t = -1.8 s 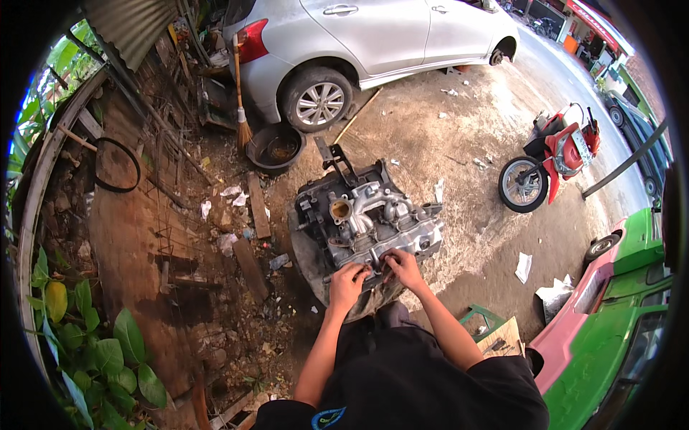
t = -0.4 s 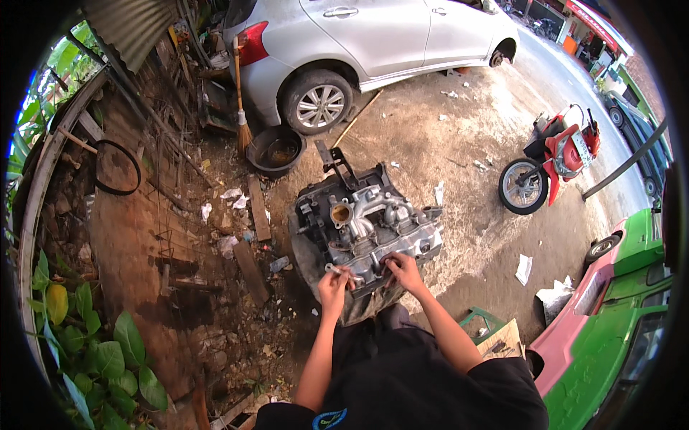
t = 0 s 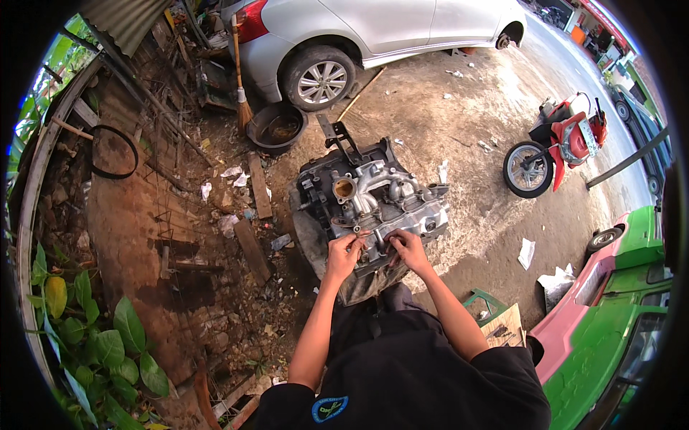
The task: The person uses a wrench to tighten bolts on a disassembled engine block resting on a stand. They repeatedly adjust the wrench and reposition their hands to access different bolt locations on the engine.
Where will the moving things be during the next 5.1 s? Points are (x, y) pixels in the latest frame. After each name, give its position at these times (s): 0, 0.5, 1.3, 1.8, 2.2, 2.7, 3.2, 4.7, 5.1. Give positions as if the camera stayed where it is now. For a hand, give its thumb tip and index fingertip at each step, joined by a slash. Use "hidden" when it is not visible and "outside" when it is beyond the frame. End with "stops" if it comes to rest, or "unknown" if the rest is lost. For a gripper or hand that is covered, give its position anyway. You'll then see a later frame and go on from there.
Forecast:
small silver wrench: (356, 242) (371, 247) (338, 273) (354, 252) (369, 239) (375, 247) (372, 243) (349, 250) (363, 246)
left hand: (362, 236)/(368, 232) (376, 246)/(377, 243) (334, 273)/(339, 271) (357, 246)/(362, 243) (376, 237)/(378, 234) (381, 249)/(382, 245) (378, 246)/(379, 243) (351, 248)/(355, 244) (367, 244)/(370, 238)

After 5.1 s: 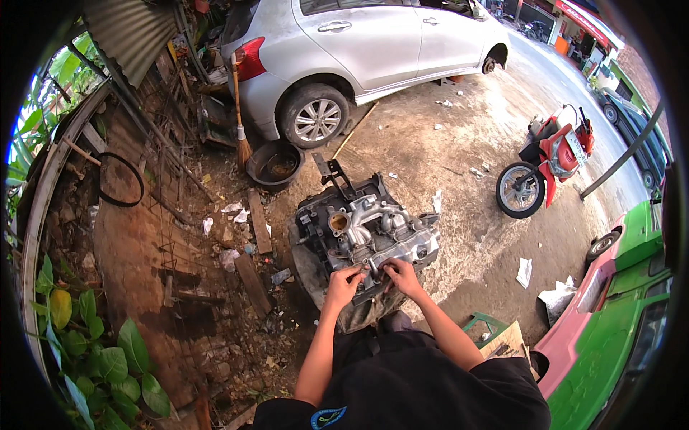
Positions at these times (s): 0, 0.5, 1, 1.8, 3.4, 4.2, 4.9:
small silver wrench: (360, 275) (364, 282) (359, 277) (363, 276) (339, 304) (363, 271) (364, 269)
left hand: (363, 274)/(366, 267) (368, 282)/(371, 277) (363, 276)/(366, 270) (369, 275)/(369, 271) (340, 302)/(337, 301) (368, 273)/(367, 268) (368, 270)/(366, 268)

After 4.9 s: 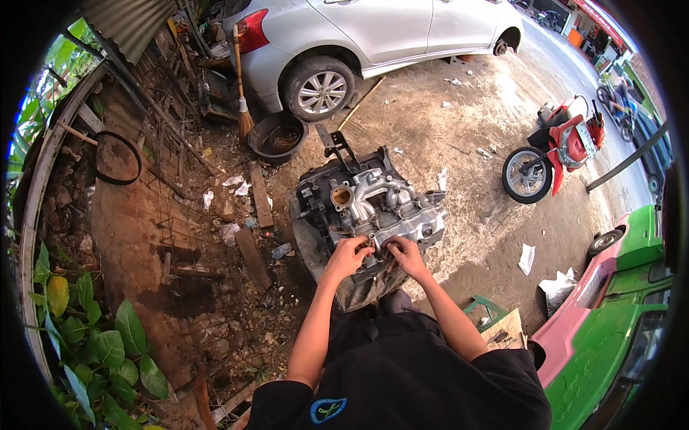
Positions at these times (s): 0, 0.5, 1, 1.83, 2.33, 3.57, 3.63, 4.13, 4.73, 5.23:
small silver wrench: (366, 246) (365, 253) (346, 261) (350, 253) (370, 253) (342, 271) (346, 268) (372, 251) stops
left hand: (370, 248)/(369, 245) (370, 253)/(368, 249) (353, 263)/(353, 264) (356, 249)/(357, 244) (377, 255)/(373, 249) (338, 271)/(337, 267) (346, 265)/(345, 260) (376, 253)/(376, 244) stops

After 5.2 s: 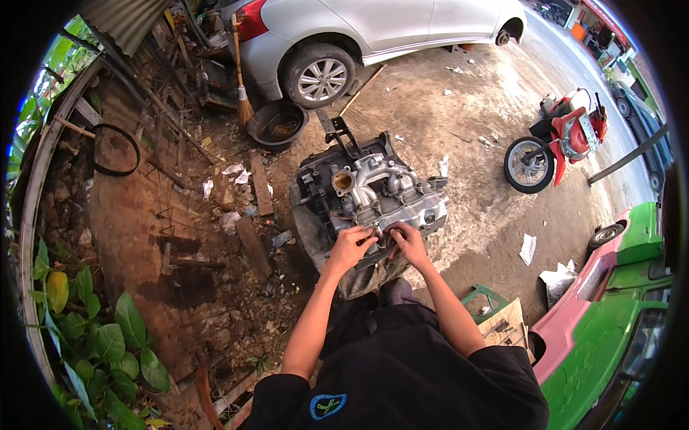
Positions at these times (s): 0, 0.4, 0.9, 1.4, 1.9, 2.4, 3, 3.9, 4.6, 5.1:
small silver wrench: (369, 235) (346, 248) (332, 259) (368, 233) (378, 235) (380, 230) (378, 234) (365, 238) (337, 256) (364, 235)
left hand: (375, 239)/(373, 231) (352, 251)/(354, 249) (327, 259)/(325, 258) (373, 233)/(373, 233) (384, 238)/(378, 235) (388, 233)/(382, 230) (387, 236)/(379, 235) (375, 238)/(370, 236) (333, 255)/(337, 255) (371, 233)/(373, 229)
right hand: (393, 231)/(387, 232) (393, 232)/(387, 232) (393, 231)/(387, 232) (393, 232)/(387, 232) (393, 231)/(388, 231) (393, 231)/(389, 232) (394, 231)/(388, 232) (394, 216)/(391, 206) (390, 221)/(386, 208) (390, 220)/(387, 208)

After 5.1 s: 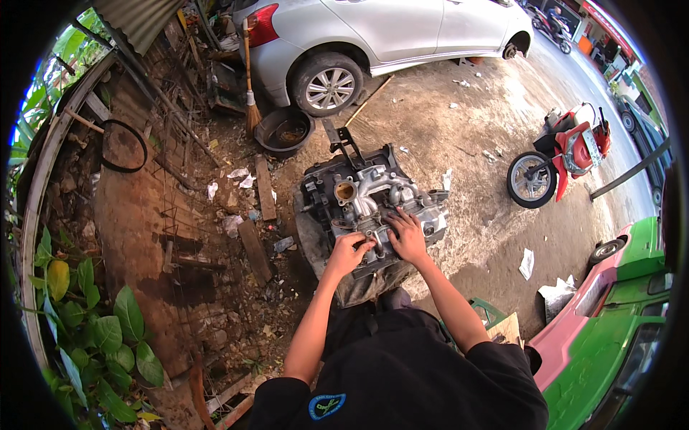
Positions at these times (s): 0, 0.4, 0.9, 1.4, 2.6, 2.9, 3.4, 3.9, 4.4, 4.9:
small silver wrench: (364, 244) (370, 243) (340, 264) (347, 257) (340, 281) (334, 273) (357, 249) (354, 251) (339, 267) (362, 246)
left hand: (371, 242)/(373, 239) (376, 245)/(373, 245) (337, 264)/(340, 264) (347, 255)/(350, 254) (337, 279)/(336, 278) (330, 271)/(330, 270) (367, 249)/(368, 246) (360, 251)/(361, 250) (338, 266)/(339, 264) (372, 248)/(374, 242)

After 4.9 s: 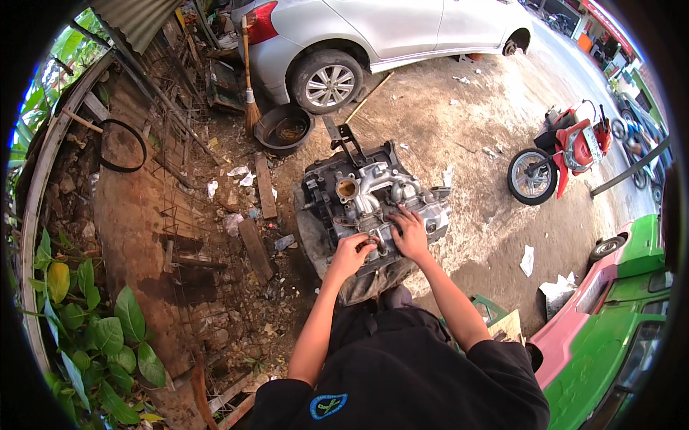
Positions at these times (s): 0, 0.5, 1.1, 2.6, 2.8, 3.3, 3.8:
small silver wrench: (364, 244) (369, 249) (341, 263) (357, 243) (368, 239) (383, 242) (385, 242)
left hand: (374, 246)/(376, 240) (373, 251)/(376, 247) (347, 264)/(346, 264) (365, 241)/(365, 241) (376, 240)/(374, 239) (392, 248)/(385, 243) (393, 249)/(386, 245)

